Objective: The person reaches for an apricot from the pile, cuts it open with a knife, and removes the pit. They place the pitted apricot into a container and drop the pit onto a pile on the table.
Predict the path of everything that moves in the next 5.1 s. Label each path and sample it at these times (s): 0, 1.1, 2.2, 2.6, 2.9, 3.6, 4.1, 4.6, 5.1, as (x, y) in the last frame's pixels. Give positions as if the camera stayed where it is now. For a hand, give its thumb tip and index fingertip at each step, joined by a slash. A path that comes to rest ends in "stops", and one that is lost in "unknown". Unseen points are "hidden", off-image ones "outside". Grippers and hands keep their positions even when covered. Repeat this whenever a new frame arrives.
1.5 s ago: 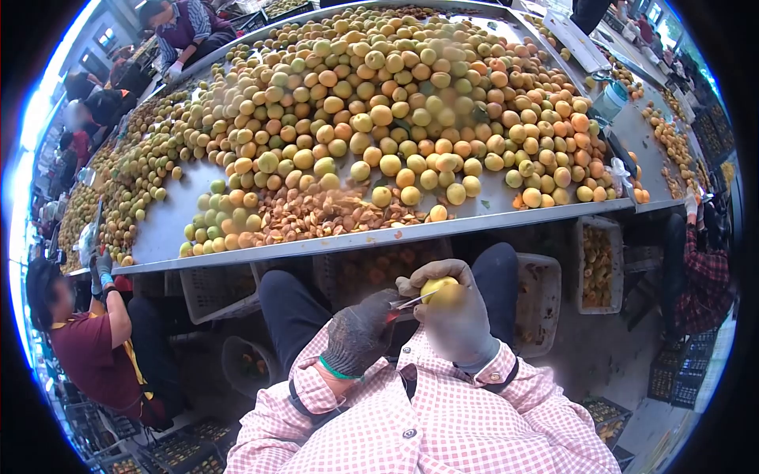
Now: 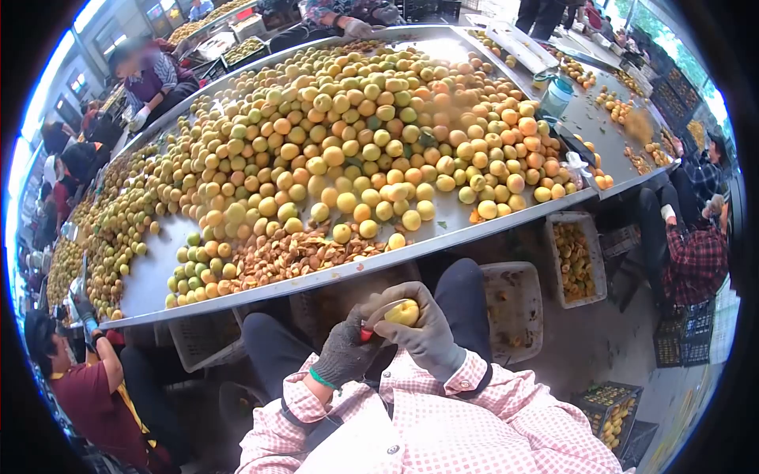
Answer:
red-handled curved knife: (370, 325) (367, 317) (359, 318) (344, 302) (360, 317) (355, 326) (354, 309) (342, 317) (311, 293)
yellow apricot: (402, 313) (383, 313) (378, 291) (389, 300) (384, 325) (372, 334) (372, 315) (367, 329) (383, 307)
left hand: (386, 335)/(375, 305) (384, 324)/(370, 304) (366, 331)/(357, 316) (371, 321)/(353, 294) (395, 349)/(365, 293) (392, 351)/(364, 302) (386, 335)/(351, 282) (364, 325)/(369, 298) (312, 293)/(344, 321)
right hand: (379, 327)/(386, 299) (353, 324)/(372, 298) (396, 278)/(370, 279) (401, 282)/(378, 294) (381, 314)/(367, 311) (376, 314)/(365, 307) (378, 288)/(368, 298) (372, 315)/(369, 319) (396, 279)/(371, 291)

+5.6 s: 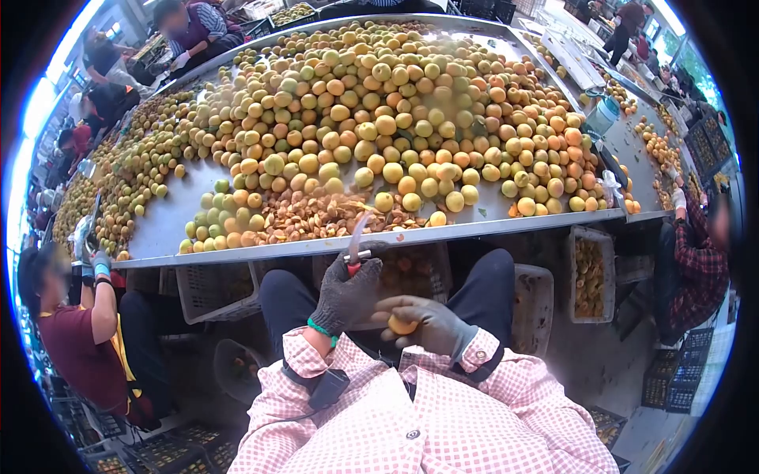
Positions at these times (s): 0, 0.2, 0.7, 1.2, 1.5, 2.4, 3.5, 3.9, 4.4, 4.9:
red-handled curved knife: (353, 255) (340, 260) (340, 259) (351, 265) (347, 272) (334, 288) (348, 258) (319, 257) (308, 282) (323, 273)
yellow apricot: (403, 322) (393, 334) (404, 334) (405, 328) (406, 318) (404, 338) (413, 330) (408, 291) hidden hidden
left hand: (376, 267)/(370, 251) (368, 272)/(384, 262) (357, 251)/(386, 238) (371, 259)/(389, 243) (339, 240)/(357, 233) (355, 290)/(372, 291) (380, 260)/(391, 279) (312, 230)/(331, 253) (306, 263)/(321, 277) (338, 266)/(345, 274)
right hand: (399, 307)/(383, 306) (390, 316)/(372, 321) (397, 314)/(387, 312) (397, 315)/(392, 307) (395, 317)/(394, 296) (393, 346)/(389, 330) (395, 330)/(398, 309) (428, 268)/(405, 269) (368, 241)/(365, 235) (387, 181)/(387, 162)

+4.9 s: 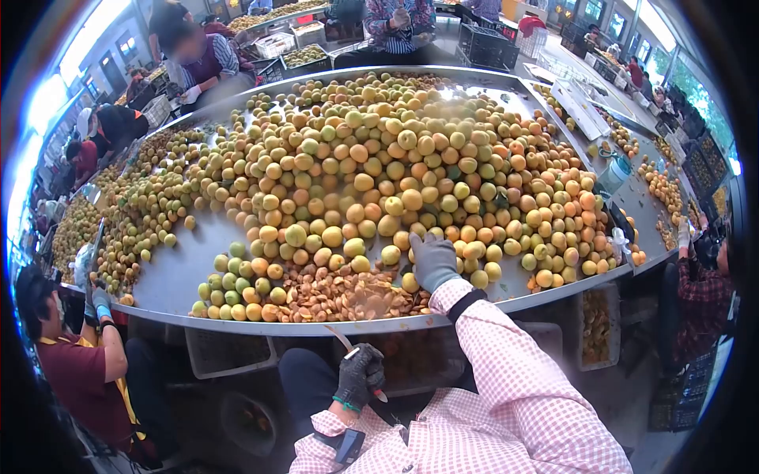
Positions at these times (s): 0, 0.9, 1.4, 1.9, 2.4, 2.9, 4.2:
red-handled curved knife: (355, 357) (423, 376) (443, 377) (452, 390) (442, 383) (440, 361) (440, 383)
yellow apricot: (416, 254) (455, 377) (479, 390) (475, 398) (468, 395) (502, 376) (476, 380)
left hand: (370, 349)/(377, 358) (435, 381)/(427, 370) (446, 398)/(442, 390) (446, 404)/(444, 391) (443, 402)/(435, 383) (449, 385)/(445, 367) (437, 392)/(435, 379)
right hand: (414, 261)/(415, 241) (441, 375)/(434, 365) (484, 390)/(465, 375) (477, 400)/(466, 378) (453, 407)/(463, 385) (494, 392)/(494, 354) (454, 392)/(466, 360)

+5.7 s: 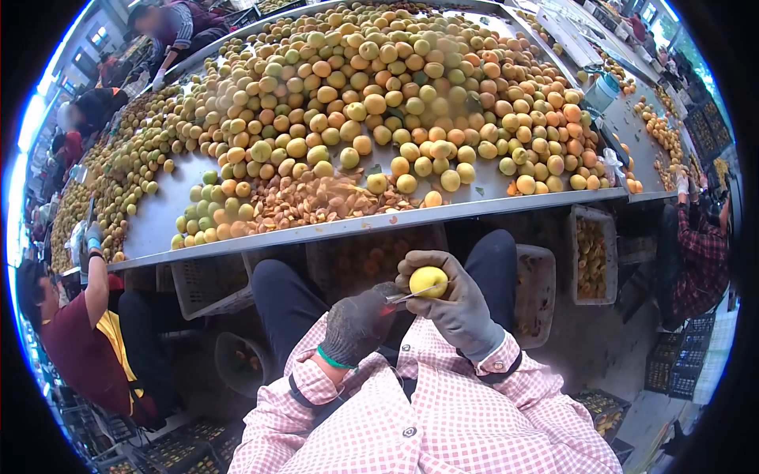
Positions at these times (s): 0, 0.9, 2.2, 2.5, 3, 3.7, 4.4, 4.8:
red-handled curved knife: (397, 301) (395, 303) (404, 282) (384, 289) (390, 265) (402, 273) (383, 241) (382, 258)
yellow apricot: (428, 282) (431, 286) (426, 257) (439, 246) (424, 275) (407, 292) (408, 261) (413, 288)
left hand: (395, 310)/(398, 290) (384, 308)/(394, 281) (416, 300)/(403, 280) (394, 302)/(384, 290) (417, 296)/(398, 256) (426, 314)/(405, 253) (417, 268)/(399, 242) (413, 279)/(406, 252)
right hand: (409, 307)/(414, 254) (412, 307)/(414, 268) (436, 261)/(408, 244) (452, 246)/(432, 232) (435, 249)/(414, 259) (407, 286)/(403, 270) (422, 244)/(408, 253) (425, 271)/(417, 271)

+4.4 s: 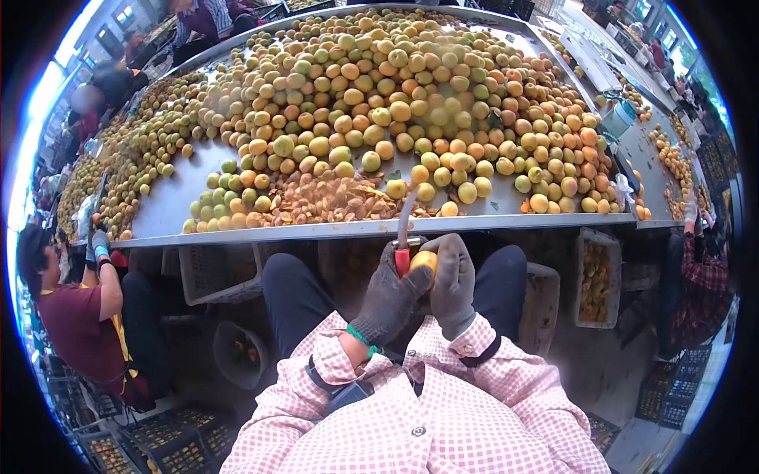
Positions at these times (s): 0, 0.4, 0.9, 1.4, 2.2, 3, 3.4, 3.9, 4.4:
red-handled curved knife: (402, 244) (402, 260) (406, 251) (421, 315) (369, 230) (356, 227) (353, 243) (343, 244) (357, 252)
yellow apricot: (425, 265) (429, 291) (428, 273) (428, 298) (440, 269) (401, 314) (418, 316) stops
left hand: (434, 272)/(416, 246) (430, 282)/(424, 257) (418, 258)/(426, 253) (429, 323)/(446, 266) (377, 235)/(410, 241) (382, 240)/(401, 239) (382, 247)/(404, 238) (364, 238)/(386, 236) (389, 252)/(407, 253)
right hand: (440, 249)/(426, 258) (443, 275)/(435, 275) (438, 251)/(434, 249) (409, 302)/(419, 274) (462, 243)/(431, 247) (404, 297)/(385, 298) (403, 308)/(398, 300) (400, 318)/(403, 298) (403, 319)/(404, 304)

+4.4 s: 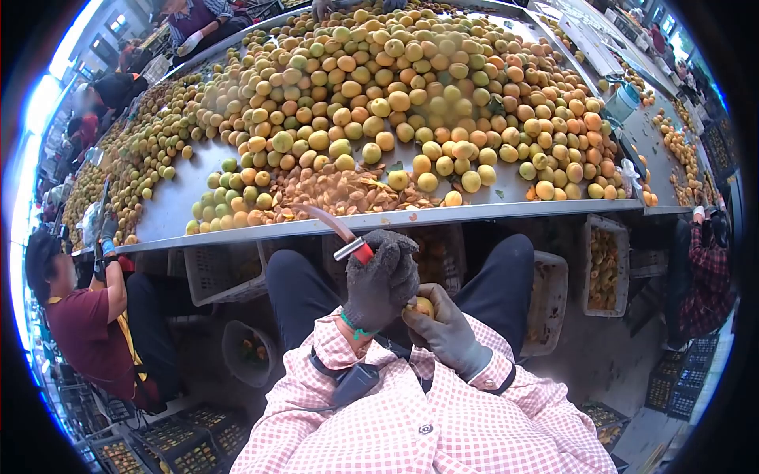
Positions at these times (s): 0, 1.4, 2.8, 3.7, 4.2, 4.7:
red-handled curved knife: (357, 246) (366, 261) (362, 243) (312, 262) (321, 266) (336, 251)
left hand: (389, 245)/(409, 246) (395, 263)/(400, 282) (395, 239)/(408, 249) (310, 237)/(320, 256) (326, 246)/(334, 256) (358, 251)/(361, 257)
right hand: (407, 313)/(409, 298) (404, 319)/(410, 298) (403, 319)/(409, 292) (440, 258)/(424, 257) (395, 164)/(398, 155) (392, 114)/(393, 105)

